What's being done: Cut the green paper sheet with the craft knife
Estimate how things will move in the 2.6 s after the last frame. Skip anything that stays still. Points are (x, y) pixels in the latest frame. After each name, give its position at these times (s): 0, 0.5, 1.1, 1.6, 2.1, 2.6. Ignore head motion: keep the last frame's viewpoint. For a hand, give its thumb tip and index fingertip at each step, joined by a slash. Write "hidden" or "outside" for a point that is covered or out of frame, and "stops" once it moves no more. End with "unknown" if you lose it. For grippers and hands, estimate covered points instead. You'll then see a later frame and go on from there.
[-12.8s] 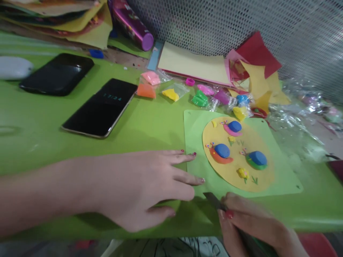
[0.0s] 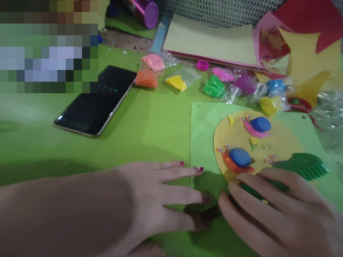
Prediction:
green-handled craft knife: (269, 183) (264, 177) (273, 178) (264, 167) stops
left hand: (156, 229)/(207, 225) (159, 230)/(207, 225) (156, 233)/(206, 227) (148, 234)/(206, 226) (157, 231)/(207, 227) (158, 236)/(207, 226)
right hand: (242, 205)/(218, 205) (222, 203)/(213, 203) (224, 209)/(213, 208) (246, 202)/(216, 198) (251, 199)/(218, 196) (218, 198)/(210, 193)

